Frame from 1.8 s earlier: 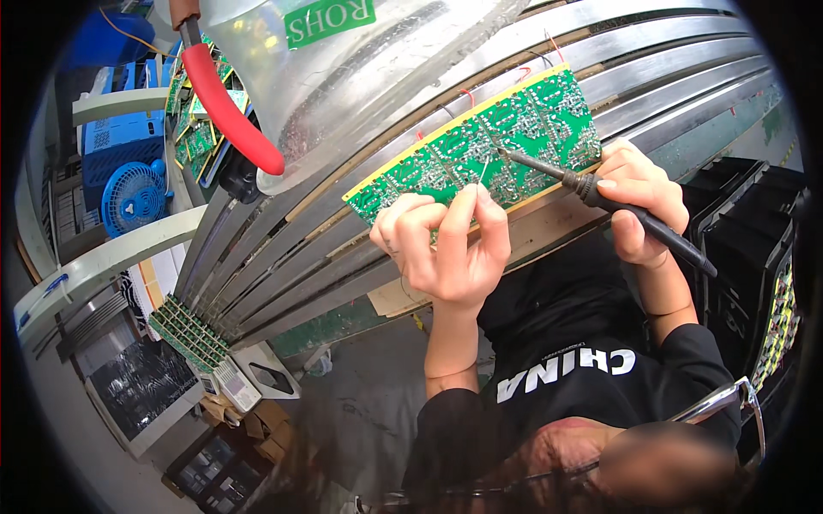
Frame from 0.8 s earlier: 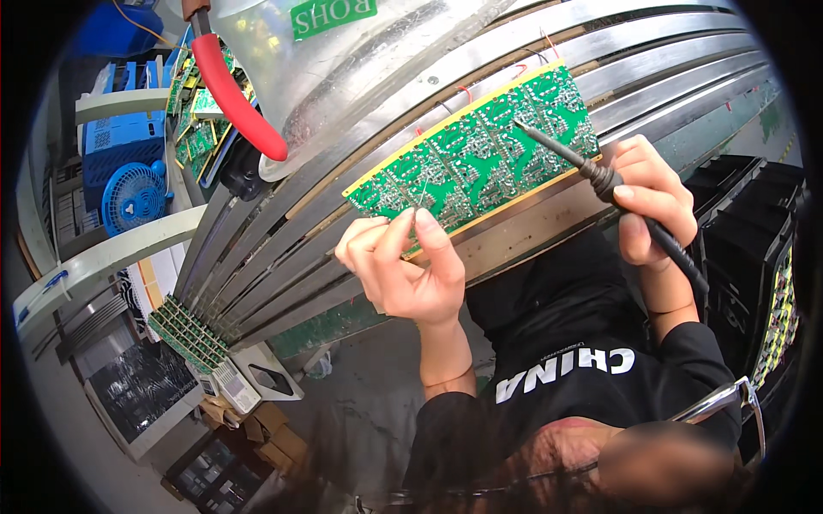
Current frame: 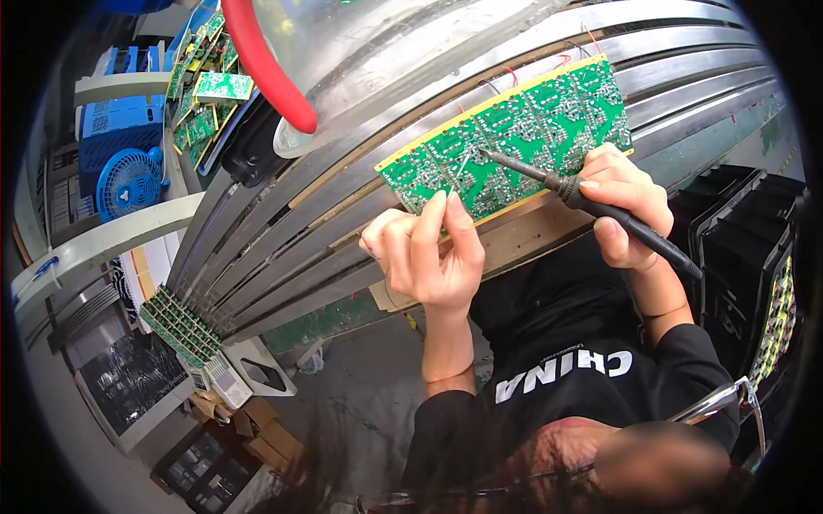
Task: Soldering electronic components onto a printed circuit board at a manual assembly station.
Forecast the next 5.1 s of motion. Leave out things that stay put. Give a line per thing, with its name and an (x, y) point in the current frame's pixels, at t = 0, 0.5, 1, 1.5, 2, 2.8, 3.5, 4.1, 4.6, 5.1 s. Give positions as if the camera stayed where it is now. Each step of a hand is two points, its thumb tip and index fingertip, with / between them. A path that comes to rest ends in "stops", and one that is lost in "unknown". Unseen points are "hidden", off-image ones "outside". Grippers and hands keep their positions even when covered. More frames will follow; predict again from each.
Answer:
black soldering iron: (589, 202) (581, 204) (680, 133) (639, 2) (637, 194) (629, 215) (638, 205) (648, 186) (651, 177) (649, 194)
thin solder wire: (454, 184) (453, 185) (449, 189) (429, 191) (460, 191) (518, 202) stops
left hand: (442, 195)/(447, 192) (447, 195)/(448, 189) (445, 201)/(440, 198) (431, 207)/(433, 203) (448, 208)/(451, 211) (501, 215)/(507, 218) (503, 211)/(508, 213) stops
right hand: (586, 223)/(574, 191) (575, 226)/(566, 196) (684, 162)/(680, 118) outside (646, 211)/(633, 183) (634, 232)/(620, 209) (643, 225)/(626, 204) (649, 203)/(630, 184) (653, 194)/(630, 173) (650, 219)/(623, 195)

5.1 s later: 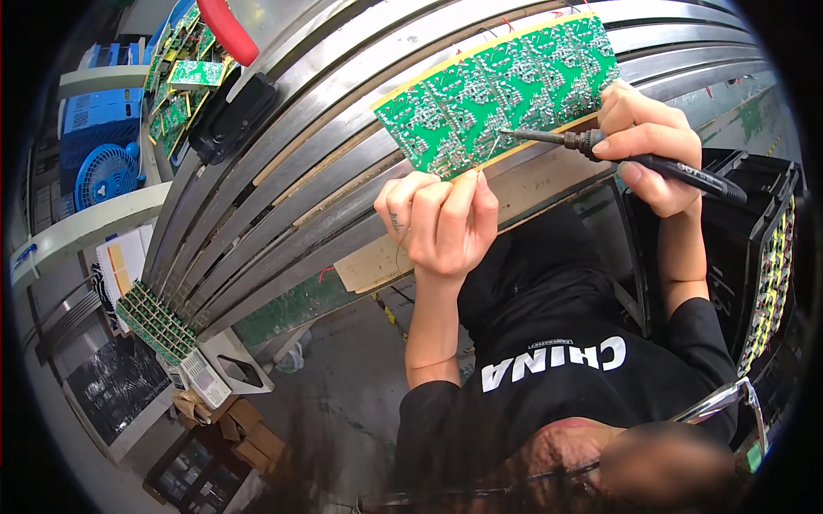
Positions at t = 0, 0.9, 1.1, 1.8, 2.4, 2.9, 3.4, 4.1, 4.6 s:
black soldering iron: (621, 152) (576, 181) (577, 185) (566, 190) (558, 192) (570, 203) (547, 203) (547, 195) (568, 177)
thin solder wire: (485, 163) (450, 183) (456, 177) (442, 183) (442, 181) (401, 313) (416, 341) (461, 320) (452, 294)
left hand: (473, 177)/(478, 175) (440, 196)/(443, 196) (445, 193)/(448, 190) (432, 196)/(434, 190) (434, 195)/(432, 191) (523, 403)/(346, 319) (480, 472)/(309, 370) (460, 473)/(297, 385) (426, 473)/(240, 435)
right hand: (624, 177)/(594, 153) (572, 198)/(556, 182) (573, 204)/(556, 184) (567, 213)/(551, 193) (553, 212)/(538, 200) (568, 230)/(552, 215) (552, 224)/(532, 202) (553, 222)/(533, 196) (588, 206)/(561, 177)

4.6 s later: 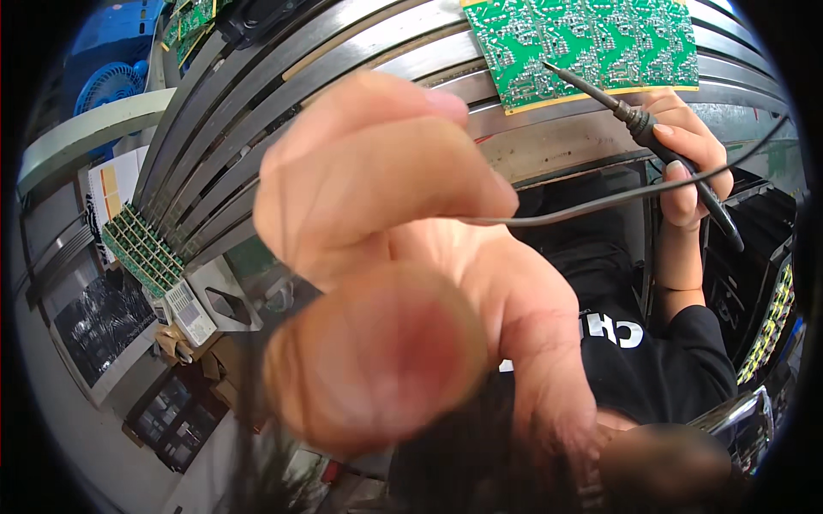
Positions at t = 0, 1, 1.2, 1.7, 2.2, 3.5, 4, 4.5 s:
black soldering iron: (649, 135) (745, 69) (669, 120) (622, 117) (628, 119) (669, 102) hidden (680, 18)
thin solder wire: (604, 203) (491, 74) (491, 62) (497, 67) (479, 70) (486, 66) (478, 63) (476, 61)
left hand: (471, 451)/outside (476, 92)/(484, 80) (479, 83)/(488, 72) (484, 83)/(494, 74) (475, 81)/(473, 74) (478, 81)/(483, 76) (473, 80)/(477, 69) (467, 81)/(473, 74)

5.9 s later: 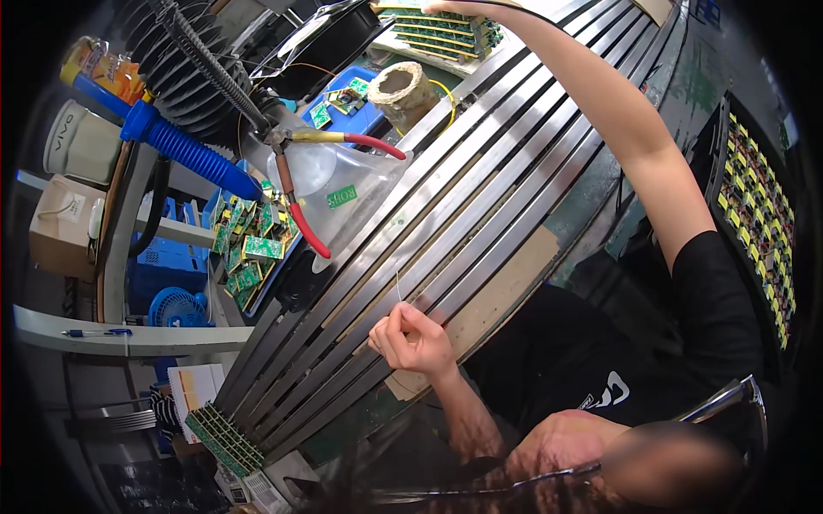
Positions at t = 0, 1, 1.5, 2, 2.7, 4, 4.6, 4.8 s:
black soldering iron: hidden (523, 146) (524, 145) (523, 145) (520, 151) (573, 228) (564, 242) (564, 244)
thin solder wire: (399, 293) hidden hidden hidden hidden (474, 270) (472, 257) (472, 253)
stack of green circuit board panels: (224, 439) (224, 439) (218, 434) (239, 419) (339, 358) (429, 287) stops
left hand: (402, 307)/(403, 306) (248, 395)/(249, 402) (239, 431)/(204, 433) (265, 427)/(230, 419) (365, 376)/(360, 360) (467, 297)/(468, 290) (464, 273)/(469, 265) (464, 270)/(469, 260)
right hand: (426, 16)/outside (522, 161)/(512, 157) (529, 155)/(515, 155) (528, 154)/(513, 153) (518, 156)/(504, 158) (587, 244)/(567, 219) (572, 259)/(554, 240) (570, 263)/(552, 243)

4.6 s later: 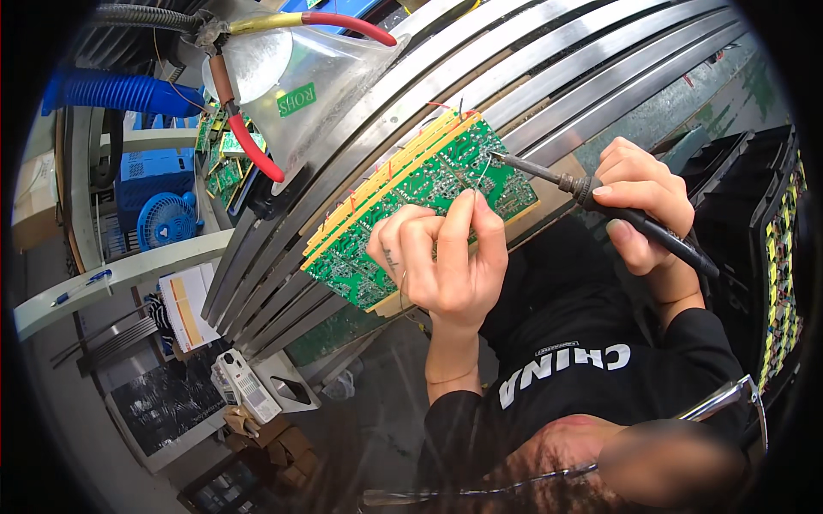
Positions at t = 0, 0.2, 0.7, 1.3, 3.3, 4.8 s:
black soldering iron: (602, 200) (601, 203) (601, 208) (624, 56) (616, 228) (628, 232)
thin solder wire: (478, 184) (479, 179) (463, 205) (462, 223) (509, 206) (517, 216)
left hand: (466, 201)/(472, 195) (467, 197)/(474, 189) (456, 218)/(457, 214) (454, 235)/(458, 231) (501, 222)/(503, 222) (505, 229)/(512, 227)
right hand: (605, 225)/(590, 195) (601, 229)/(587, 198) (601, 232)/(588, 201) (567, 35)/(543, 15) (616, 250)/(604, 222) (629, 251)/(618, 227)

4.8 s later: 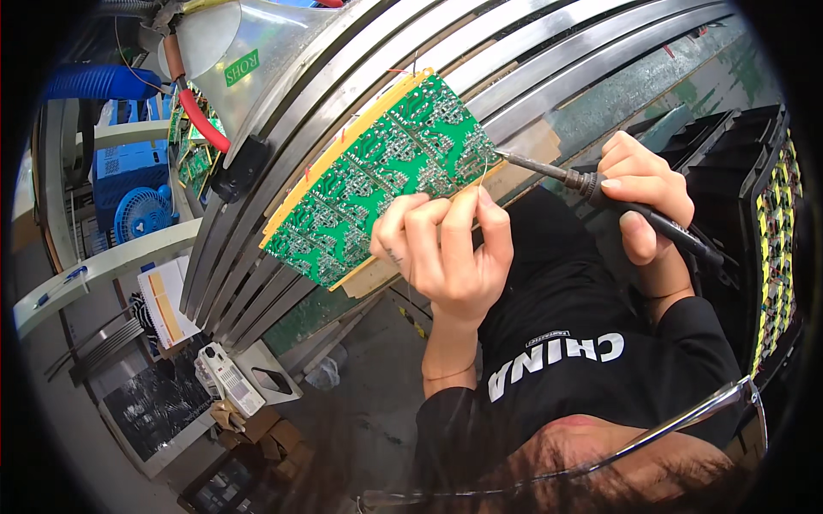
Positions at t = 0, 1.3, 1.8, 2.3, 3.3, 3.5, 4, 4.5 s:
black soldering iron: (607, 194) (591, 202) (588, 192) (614, 190) (536, 182) (533, 181) (548, 192) (541, 202)
thin solder wire: (482, 180) (471, 178) (462, 178) (442, 210) (400, 187) (403, 183) (407, 188) (418, 183)
left hand: (471, 195)/(477, 191) (465, 196)/(472, 187) (457, 198)/(462, 189) (420, 231)/(425, 230) (399, 206)/(398, 203) (400, 205)/(398, 201) (404, 206)/(402, 204) (413, 203)/(413, 199)
right hand: (610, 216)/(595, 188) (593, 221)/(577, 206) (589, 215)/(570, 208) (616, 217)/(601, 197) (545, 208)/(518, 175) (539, 207)/(514, 176) (554, 213)/(530, 183) (545, 223)/(526, 192)

